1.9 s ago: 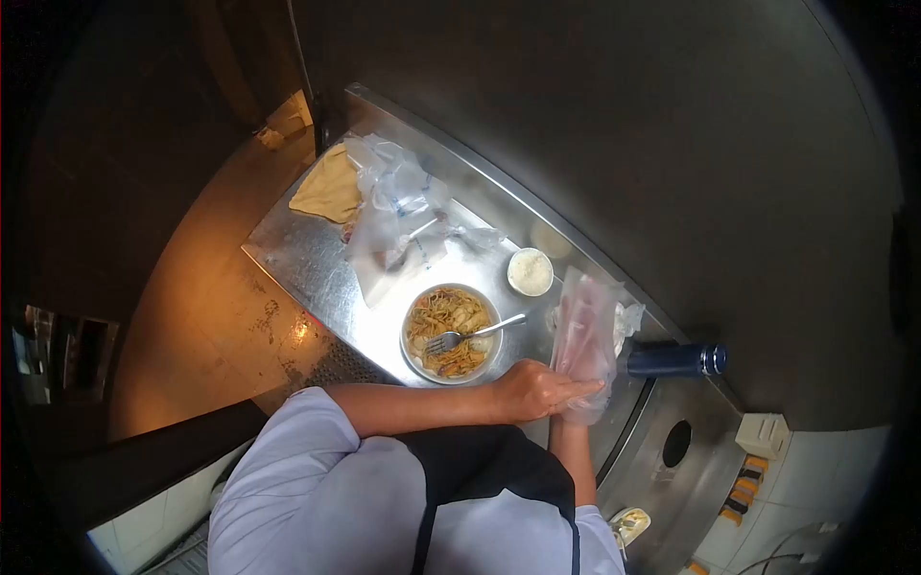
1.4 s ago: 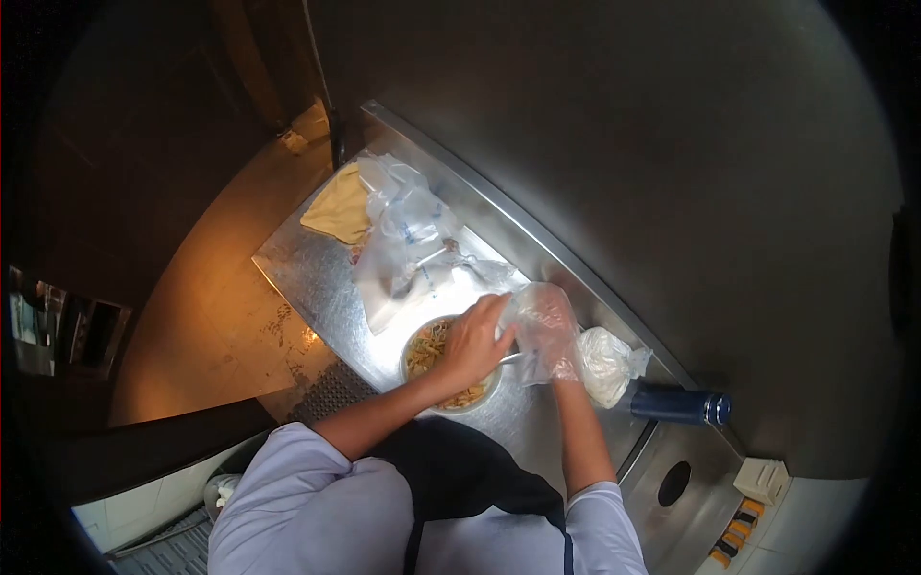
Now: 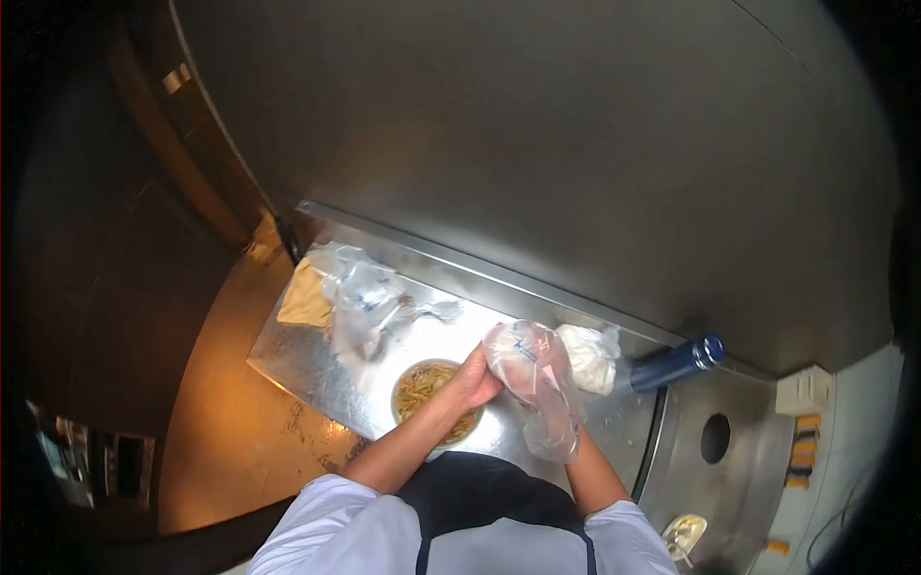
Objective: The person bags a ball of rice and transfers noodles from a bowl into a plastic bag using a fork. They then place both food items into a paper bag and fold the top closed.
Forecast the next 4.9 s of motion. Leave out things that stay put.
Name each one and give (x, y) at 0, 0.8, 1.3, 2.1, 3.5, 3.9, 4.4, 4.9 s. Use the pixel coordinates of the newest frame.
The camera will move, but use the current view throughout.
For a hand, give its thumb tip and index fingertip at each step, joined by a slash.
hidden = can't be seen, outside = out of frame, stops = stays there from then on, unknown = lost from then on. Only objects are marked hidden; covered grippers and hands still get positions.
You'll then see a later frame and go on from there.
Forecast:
small white rice cup: (507, 352) (502, 413) (501, 425) (531, 484) outside stops
ball of rice: (511, 351) (511, 412) (519, 457) (575, 527) outside outside (542, 539) (532, 532)
clear plastic bag: (535, 381) (540, 446) (556, 468) (576, 546) outside outside (536, 552) (530, 532)
left hand: (497, 325)/(526, 332) (505, 382)/(526, 378) (518, 417)/(525, 397) (516, 444)/(557, 462) (651, 568)/(642, 563) (602, 535)/(598, 529) (533, 517)/(546, 524) (530, 481)/(556, 500)
right hand: (503, 361)/(516, 336) (503, 424)/(513, 395) (513, 464)/(511, 439) (602, 525)/(581, 498) outside outside/(617, 559) (580, 537)/(550, 510) (571, 522)/(538, 502)

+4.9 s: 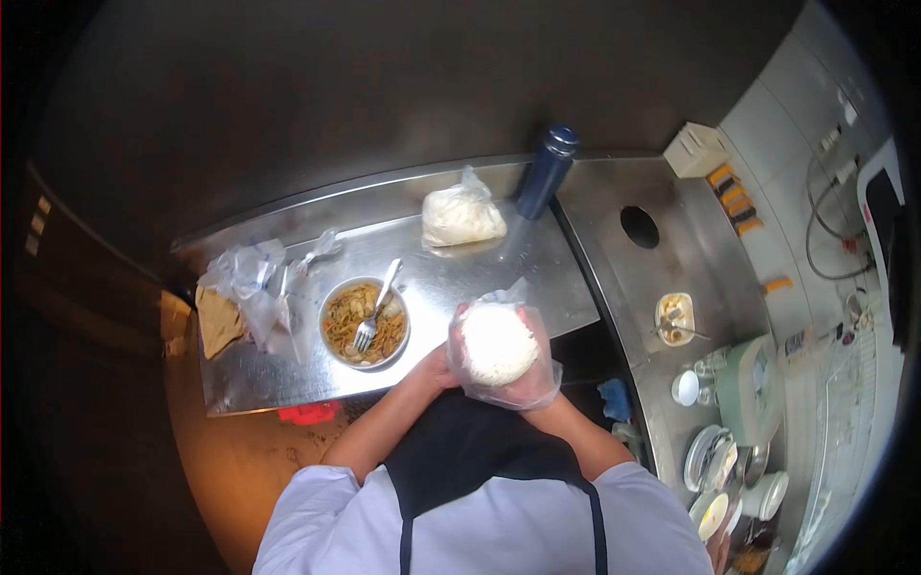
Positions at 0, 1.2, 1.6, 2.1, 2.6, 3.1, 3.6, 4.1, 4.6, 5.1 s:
ball of rice: (498, 344) (505, 333) (492, 325) (521, 336) (466, 282) (407, 340) (436, 317) (468, 308) (487, 318) (522, 355)
clear plastic bag: (502, 352) (507, 322) (499, 316) (520, 309) (461, 254) (398, 301) (461, 294) (483, 307) (486, 295) (523, 322)
left hand: (467, 311)/(505, 315) (513, 266)/(514, 276) (481, 267)/(483, 274) (330, 344)/(326, 357) (346, 484)/(351, 483) (309, 409)/(301, 396) (421, 293)/(422, 286) (447, 283)/(451, 278) (495, 303)/(484, 270) (534, 333)/(534, 344)
right hand: (523, 309)/(477, 309) (523, 333)/(522, 318) (551, 315)/(547, 313) (575, 284)/(570, 282) (522, 211)/(515, 208) (444, 232)/(433, 230) (527, 260)/(520, 254) (521, 306)/(519, 304) (497, 303)/(490, 298) (549, 281)/(540, 280)

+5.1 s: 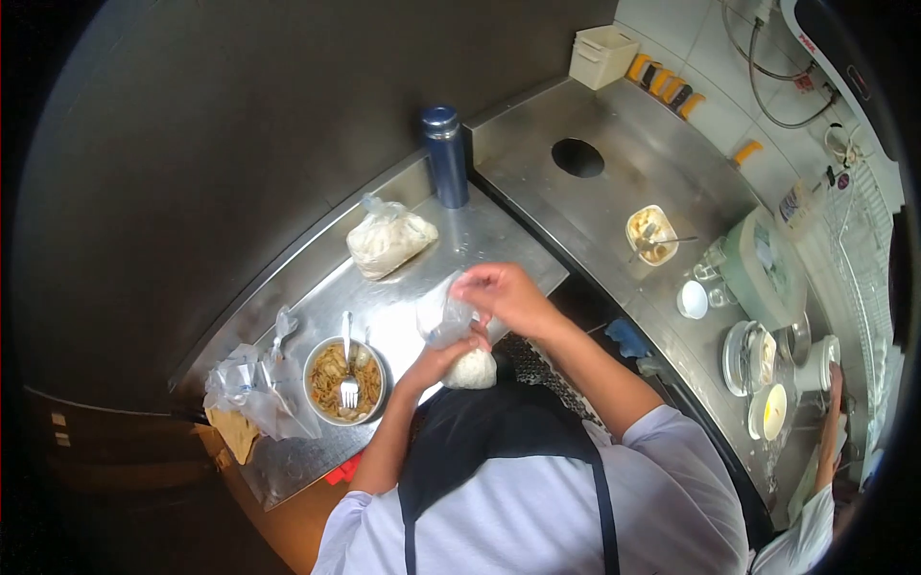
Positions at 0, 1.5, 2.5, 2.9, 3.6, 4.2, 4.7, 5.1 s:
ball of rice: (471, 369) (466, 367) (493, 254) hidden hidden hidden (450, 352) (452, 352)
clear plastic bag: (458, 338) (469, 354) (495, 265) (456, 290) (443, 313) (437, 329) (447, 345) (451, 344)
left hand: (478, 340)/(487, 348) (468, 344)/(476, 348) (430, 311)/(428, 309) (396, 336)/(399, 331) (411, 329)/(417, 325) (415, 338)/(414, 334) (423, 335)/(417, 333) (427, 335)/(423, 328)
right hand: (458, 291)/(453, 292) (483, 334)/(477, 296) (468, 338)/(447, 352) (415, 316)/(407, 316) (415, 343)/(413, 335) (425, 333)/(429, 331) (431, 329)/(432, 327) (437, 330)/(435, 323)

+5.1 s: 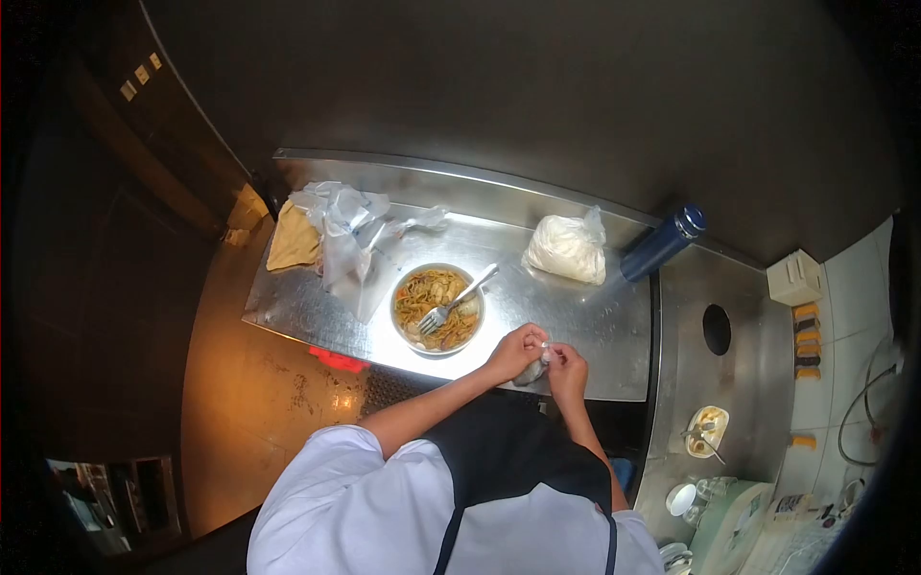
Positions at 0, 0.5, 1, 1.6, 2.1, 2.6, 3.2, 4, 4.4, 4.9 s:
ball of rice: (528, 371) (535, 365) (470, 245) (416, 231) stops
clear plastic bag: (532, 365) (538, 360) (479, 236) (422, 229) stops
clear plastic bag: (348, 263) (348, 263) (348, 263) (347, 262) (324, 255) (344, 283) (532, 399) (545, 532) (563, 536) (535, 496)
white bowl of noodles: (437, 309) (437, 309) (437, 309) (437, 309) (437, 308) (510, 332) (534, 328) stops
metal fork: (453, 302) (453, 302) (453, 302) (453, 302) (455, 303) (526, 327) (555, 331) stops
left hand: (544, 349)/(546, 341) (541, 343)/(546, 338) (463, 226)/(469, 220) (345, 246)/(327, 241) (297, 242)/(298, 245) (342, 271)/(326, 265) (533, 402)/(535, 382) (563, 538)/(564, 534) (572, 531)/(572, 523) (551, 485)/(550, 488)
right hand: (551, 352)/(554, 345) (550, 344)/(548, 343) (547, 304)/(540, 296) (522, 374)/(519, 373) (476, 326)/(476, 333) (543, 356)/(539, 361) (577, 412)/(574, 406) (566, 559)/(566, 553) (569, 561)/(560, 566) (530, 511)/(523, 530)

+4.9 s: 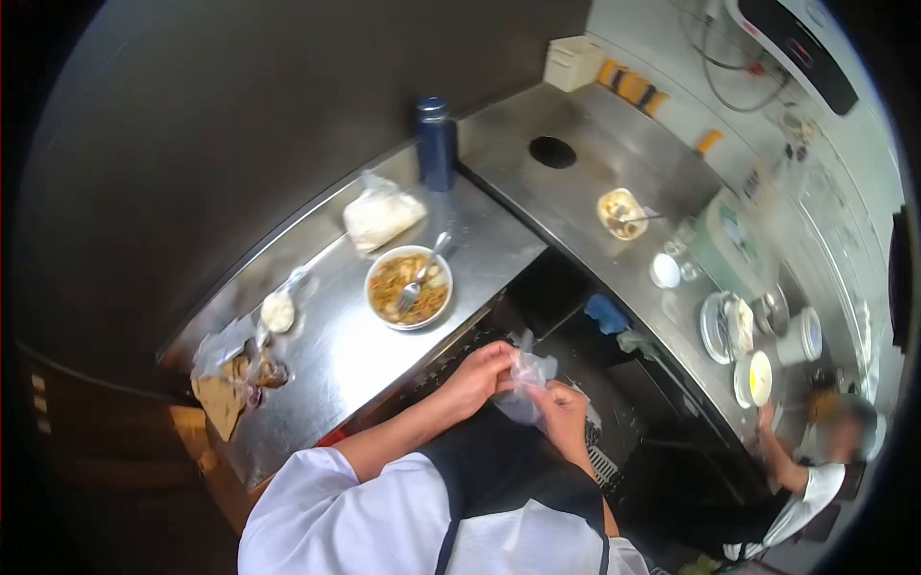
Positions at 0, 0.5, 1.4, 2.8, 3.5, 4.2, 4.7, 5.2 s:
clear plastic bag: (527, 381) (504, 384) (449, 396) (383, 339) (398, 333) stops
metal fork: (422, 275) (422, 275) (422, 275) (420, 244) (423, 258) (426, 288) (426, 255) (445, 287)
left hand: (512, 358)/(517, 361) (497, 370)/(489, 341) (390, 391)/(404, 383) (375, 314)/(363, 306) (383, 311)/(378, 305) stops
right hand: (529, 392)/(545, 410) (512, 374)/(530, 375) (492, 354)/(483, 363) (452, 245)/(433, 238) (442, 261)/(423, 250) (440, 291)/(430, 284) (437, 262)/(440, 258) (457, 276)/(455, 279)

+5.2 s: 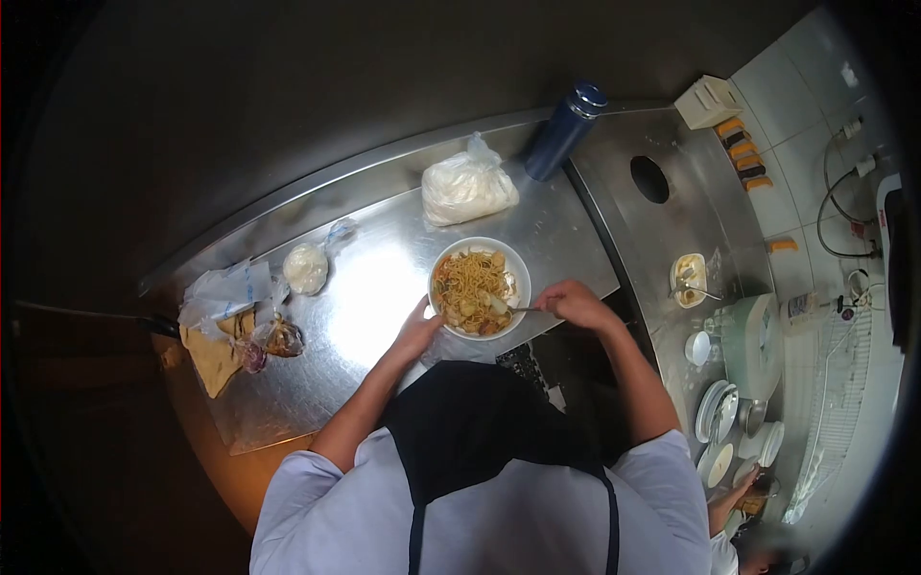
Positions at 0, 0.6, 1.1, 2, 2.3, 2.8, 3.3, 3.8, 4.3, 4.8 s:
clear plastic bag: (458, 349) (452, 349) (449, 352) (444, 351) (445, 352) (446, 350) (445, 360) (448, 362) (470, 362) (485, 347)
metal fork: (521, 309) (520, 308) (502, 326) (487, 316) (487, 313) (490, 315) (498, 312) stops
left hand: (447, 316)/(441, 295) (448, 317)/(438, 294) (442, 319)/(439, 299) (441, 315)/(429, 296) (440, 315)/(431, 296) (439, 321)/(432, 314) (429, 340)/(430, 342) (412, 349)/(411, 341) (423, 344)/(428, 338) (456, 323)/(448, 298)
right hand: (545, 309)/(539, 308) (537, 314)/(533, 316) (516, 332)/(514, 344) (503, 328)/(512, 335) (498, 325)/(507, 332) (512, 326)/(525, 331) (523, 332)/(539, 316) (499, 357)/(498, 348) (510, 330)/(492, 334) (508, 321)/(505, 309)

